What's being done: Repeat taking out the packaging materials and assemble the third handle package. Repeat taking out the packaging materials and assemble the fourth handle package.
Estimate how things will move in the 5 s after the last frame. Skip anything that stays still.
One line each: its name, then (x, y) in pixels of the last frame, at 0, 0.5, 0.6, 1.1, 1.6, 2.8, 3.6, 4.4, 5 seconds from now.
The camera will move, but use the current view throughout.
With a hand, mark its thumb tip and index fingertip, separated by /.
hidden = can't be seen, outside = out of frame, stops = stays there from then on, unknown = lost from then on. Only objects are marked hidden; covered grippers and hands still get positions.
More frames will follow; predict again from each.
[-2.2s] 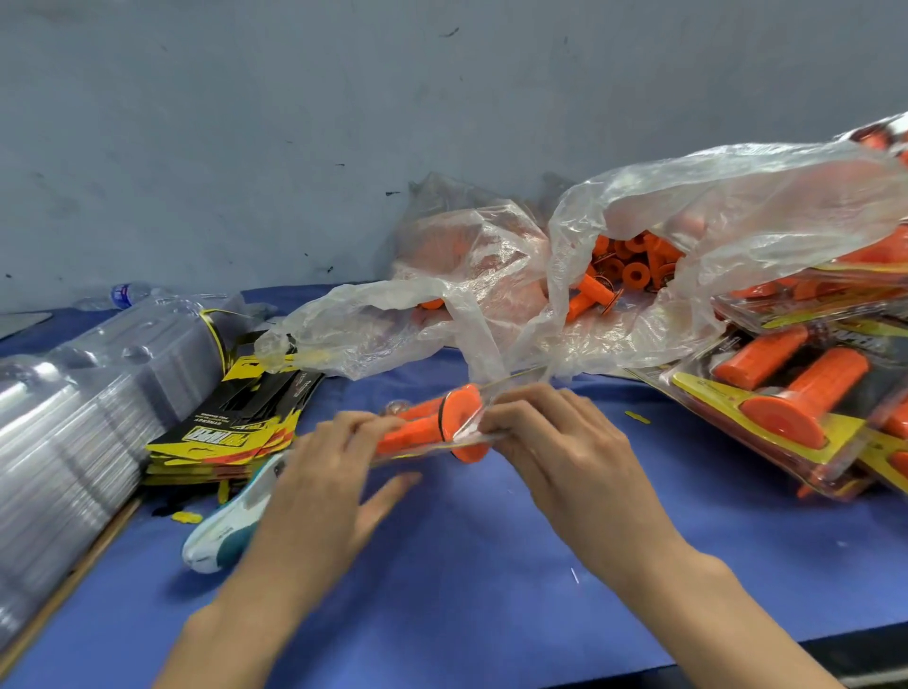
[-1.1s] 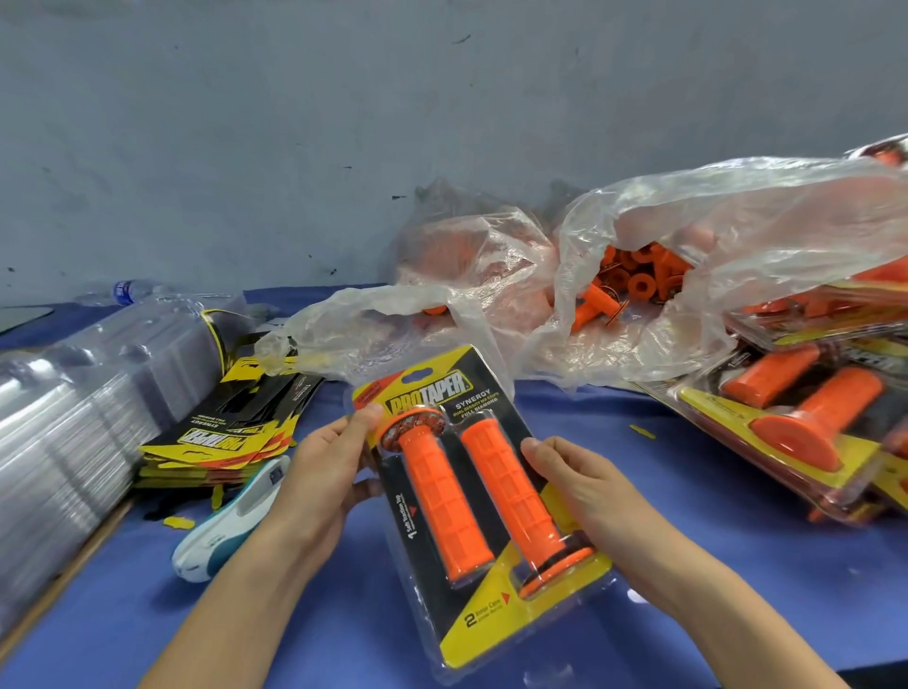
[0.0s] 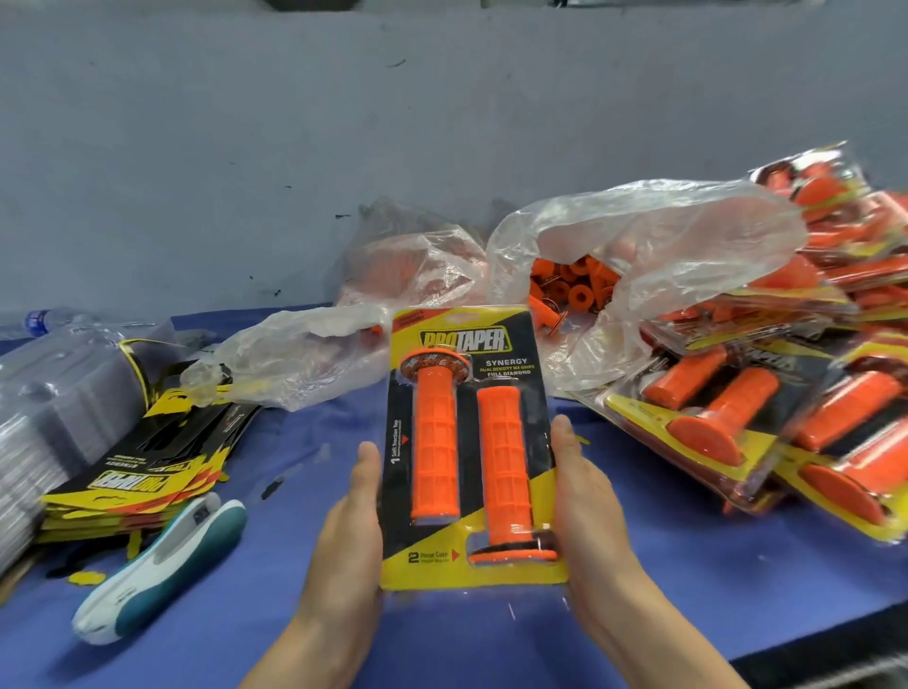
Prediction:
sealed orange grip package: (470, 448) (716, 422) (842, 385) outside (628, 186) stops
sealed orange grip package: (712, 405) (712, 405) (712, 405) (712, 405) (731, 399) (743, 334) (759, 344) stops
sealed orange grip package: (856, 438) (856, 438) (856, 438) (856, 438) (894, 425) (823, 383) (872, 377) (848, 402) (848, 402)
sealed orange grip package: hidden hidden hidden hidden hidden (603, 395) (691, 315) hidden hidden
large clear bag of orange grips: (624, 277) (624, 277) (624, 277) (624, 277) (624, 277) (624, 277) hidden (581, 284) (624, 234)
left hand: (370, 448)/(439, 487) (623, 468)/(679, 557) (724, 413)/(772, 553) outside (825, 457)/(760, 377) (743, 394)/(737, 355) (701, 181)/(632, 231) (548, 279)/(510, 262) (616, 118)/(551, 153)
right hand: (561, 414)/(514, 429) (851, 411)/(758, 404) outside/(889, 376) outside (883, 433)/outside (854, 385)/outside (877, 296)/outside (662, 282)/(646, 297) (743, 196)/(724, 228)

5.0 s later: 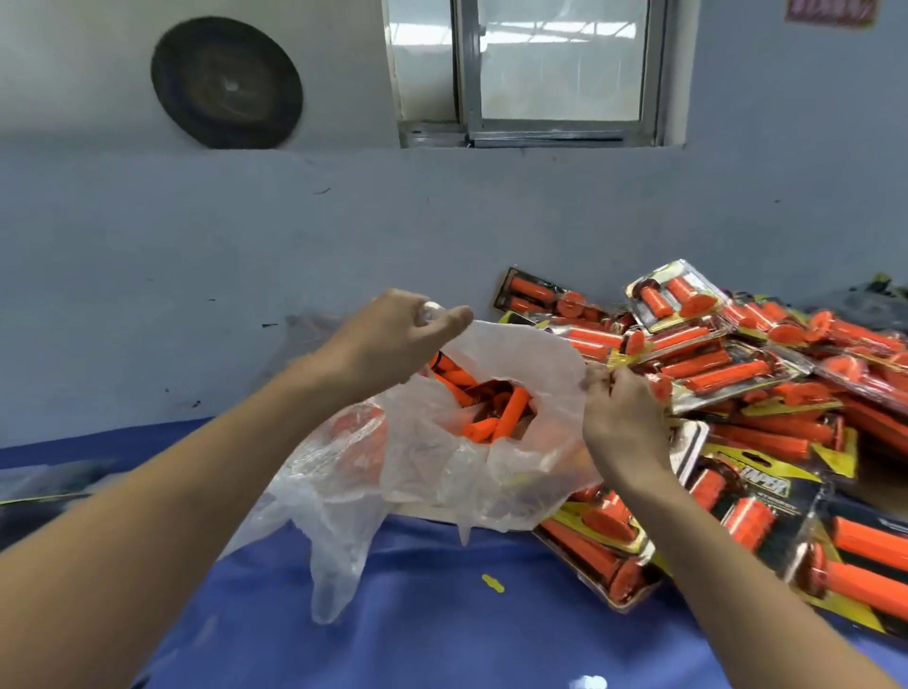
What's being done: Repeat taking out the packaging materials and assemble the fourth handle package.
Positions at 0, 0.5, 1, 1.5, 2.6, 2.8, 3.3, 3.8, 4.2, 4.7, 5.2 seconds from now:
large clear bag of orange grips: (482, 419) (517, 436) (485, 395) (496, 449) (454, 435) stops
left hand: (471, 308)/(414, 341) (409, 442)/(391, 383) (303, 301)/(318, 315) (268, 498)/(277, 498) outside outside outside outside outside outside outside
right hand: (599, 358)/(593, 378) (400, 524)/(434, 447) (457, 511)/(463, 514) (397, 622)/(400, 615) outside outside outside outside outside outside outside

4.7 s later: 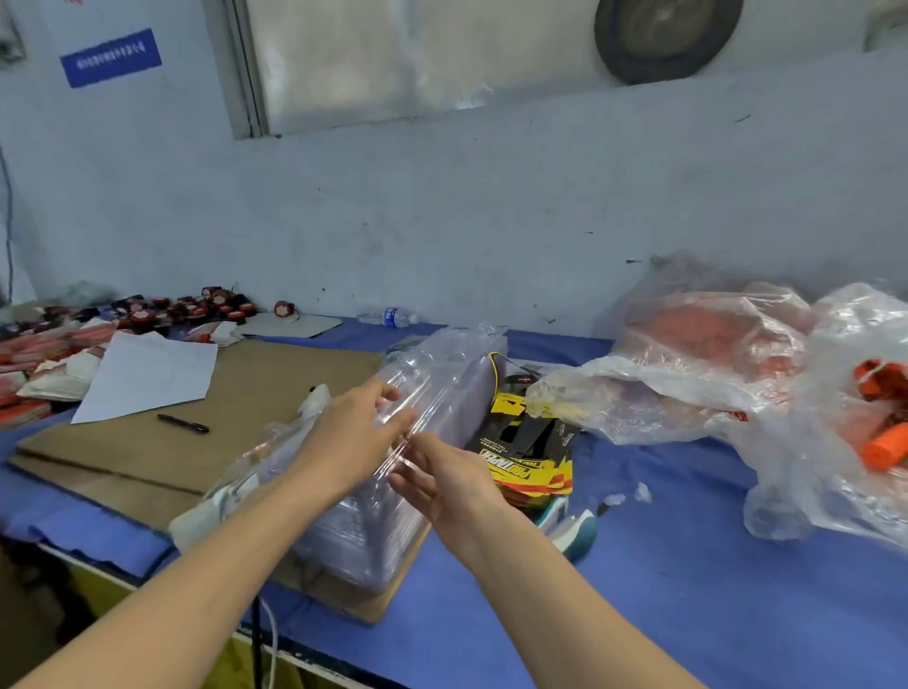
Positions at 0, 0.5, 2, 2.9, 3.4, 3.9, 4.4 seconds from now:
clear plastic clamshell: (418, 384) (400, 403) (399, 398) (846, 390) outside outside outside
black and yellow insert card: hidden hidden hidden hidden hidden (554, 455) (532, 452)
left hand: (414, 407)/(404, 396) (386, 470)/(383, 459) (365, 383)/(360, 391) (534, 348)/(548, 367) (710, 525)/(694, 524) (647, 575)/(658, 531) (504, 494)/(526, 467)
right hand: (401, 440)/(391, 444) (397, 447)/(391, 458) (391, 458)/(384, 471) outside outside (794, 568)/(771, 556) (797, 569)/(763, 539)

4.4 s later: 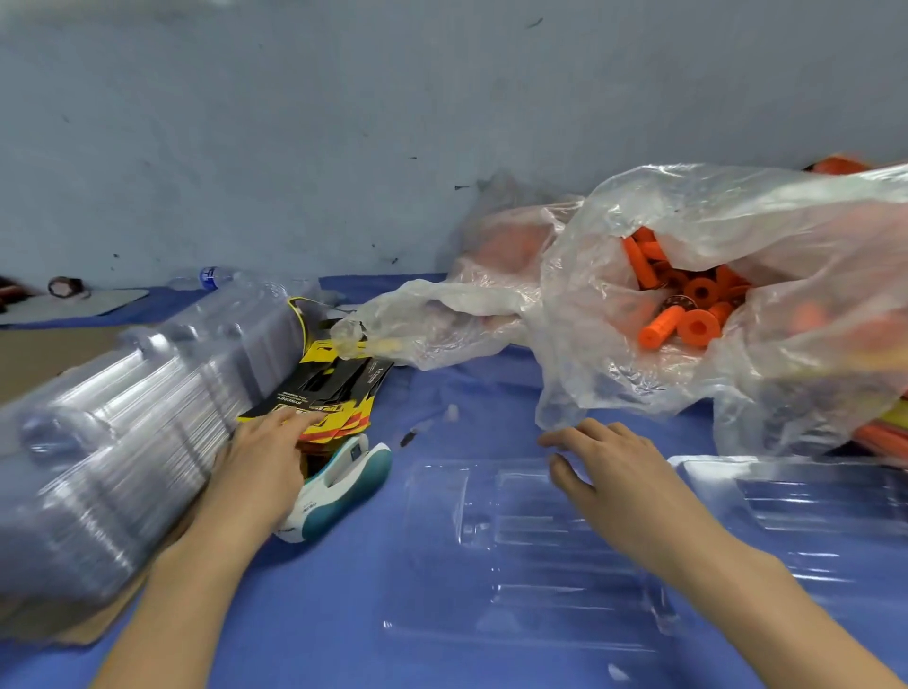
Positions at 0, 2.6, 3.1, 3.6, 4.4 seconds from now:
black and yellow insert card: (315, 393) hidden (519, 475) (542, 540) (546, 547)

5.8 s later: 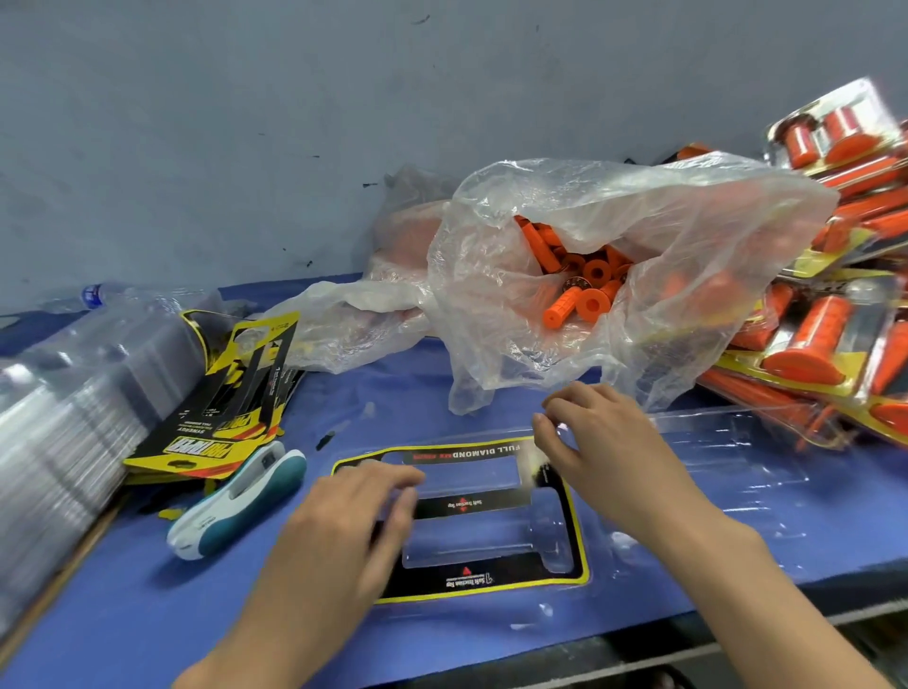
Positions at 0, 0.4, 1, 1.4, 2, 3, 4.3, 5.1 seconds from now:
orange rubber handle grip: hidden hidden hidden hidden hidden hidden (559, 297) (476, 353)
left hand: (413, 493)/(426, 486) (275, 450)/(289, 443) (251, 409)/(266, 405) (76, 494)/(96, 481) (125, 520)/(147, 483) (376, 336)/(398, 357) (367, 320)/(397, 322) (421, 358)/(414, 359)
right hand: (539, 416)/(545, 431) (504, 389)/(497, 395) (468, 370)/(454, 364) (294, 401)/(277, 391) (190, 417)/(186, 410) (451, 338)/(448, 354) (547, 261)/(546, 270) (543, 347)/(534, 348)

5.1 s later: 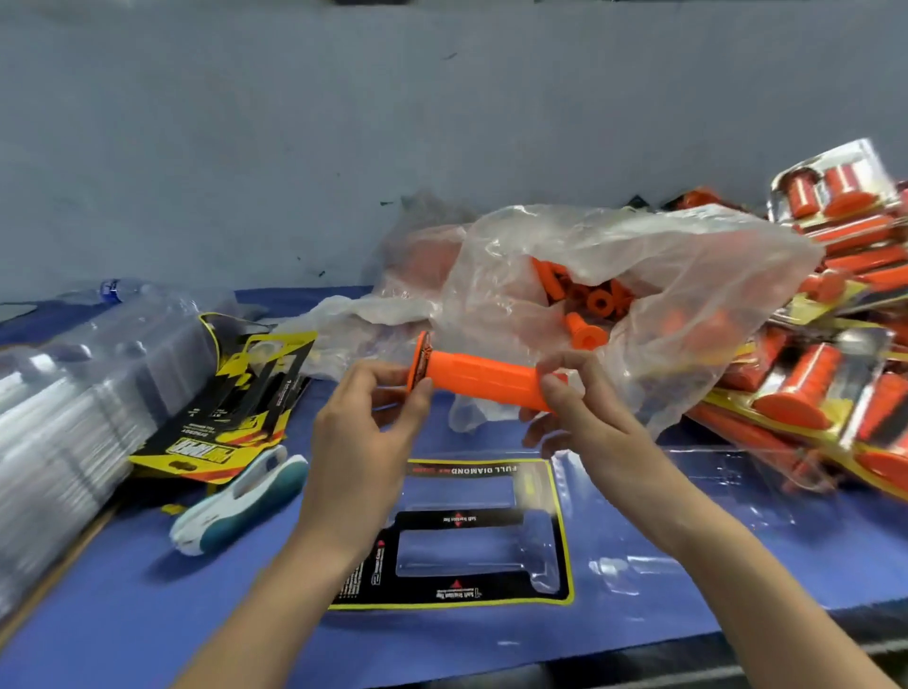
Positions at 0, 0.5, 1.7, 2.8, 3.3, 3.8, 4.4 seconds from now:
crumpled clear bag of orange grips: (397, 291) (397, 291) (397, 291) (424, 305) (423, 300) (422, 296) (386, 282)
orange rubber handle grip: (480, 376) (419, 425) (448, 495) stops
orange rubber handle grip: hidden hidden hidden hidden hidden (446, 326) (445, 356)
left hand: (430, 381)/(423, 381) (365, 421)/(358, 440) (336, 415)/(343, 429) (360, 389)/(361, 359) unknown
right hand: (544, 379)/(536, 380) (540, 424)/(522, 410) (508, 425)/(496, 409) (387, 264)/(394, 292) unknown

